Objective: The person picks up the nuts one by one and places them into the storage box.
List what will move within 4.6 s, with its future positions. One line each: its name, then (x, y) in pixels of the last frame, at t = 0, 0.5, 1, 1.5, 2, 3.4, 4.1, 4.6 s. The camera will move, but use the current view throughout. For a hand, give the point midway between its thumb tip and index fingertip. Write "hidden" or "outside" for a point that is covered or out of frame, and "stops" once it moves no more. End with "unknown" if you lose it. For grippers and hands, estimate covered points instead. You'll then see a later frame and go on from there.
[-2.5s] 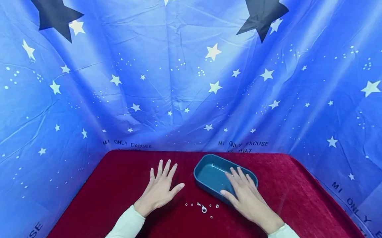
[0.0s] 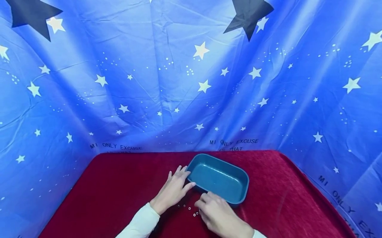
right hand: (203, 209) (224, 180) (230, 183) (229, 184) (212, 188) (197, 219) (199, 209) (212, 188)

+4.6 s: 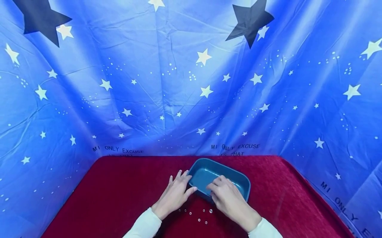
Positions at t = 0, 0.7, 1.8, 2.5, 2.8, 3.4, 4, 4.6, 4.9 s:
right hand: (214, 192) (223, 189) (211, 194) (203, 206) (203, 211) (200, 220) (202, 226) (199, 217) (203, 205)

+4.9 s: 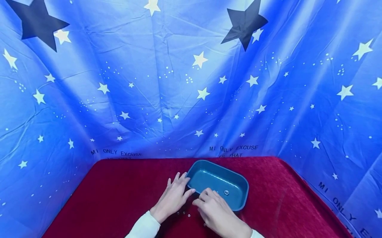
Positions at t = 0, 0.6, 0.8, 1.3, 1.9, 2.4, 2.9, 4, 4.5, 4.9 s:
right hand: (201, 207) (212, 191) (214, 190) (214, 189) (213, 190) (212, 189) (209, 192) (206, 211) (205, 221) (207, 224)

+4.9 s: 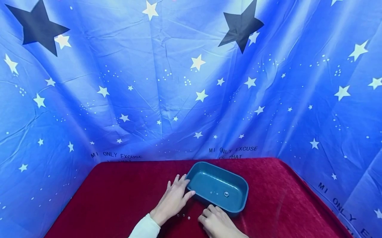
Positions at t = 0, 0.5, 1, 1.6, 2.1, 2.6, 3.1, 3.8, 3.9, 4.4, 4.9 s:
right hand: (206, 225) (206, 229) (203, 221) (217, 193) (224, 195) (226, 195) (223, 196) (207, 201) (205, 202) (196, 211) (191, 219)

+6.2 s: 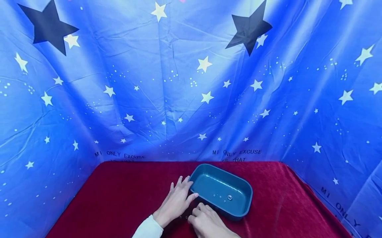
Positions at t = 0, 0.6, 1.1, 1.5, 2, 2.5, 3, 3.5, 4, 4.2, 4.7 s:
right hand: (197, 225) (202, 207) (207, 193) (207, 190) (211, 191) (211, 192) (207, 194) (197, 210) (191, 222) (189, 223) (189, 226)

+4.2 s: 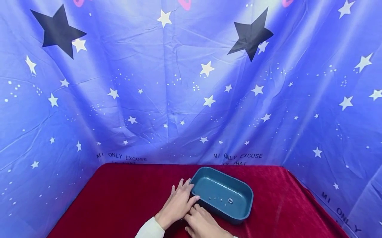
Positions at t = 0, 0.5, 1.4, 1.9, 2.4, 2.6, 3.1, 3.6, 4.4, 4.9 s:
right hand: (190, 225) (190, 228) (195, 237) outside (215, 219) (218, 210) (224, 194) (224, 188) (222, 193) (215, 196)

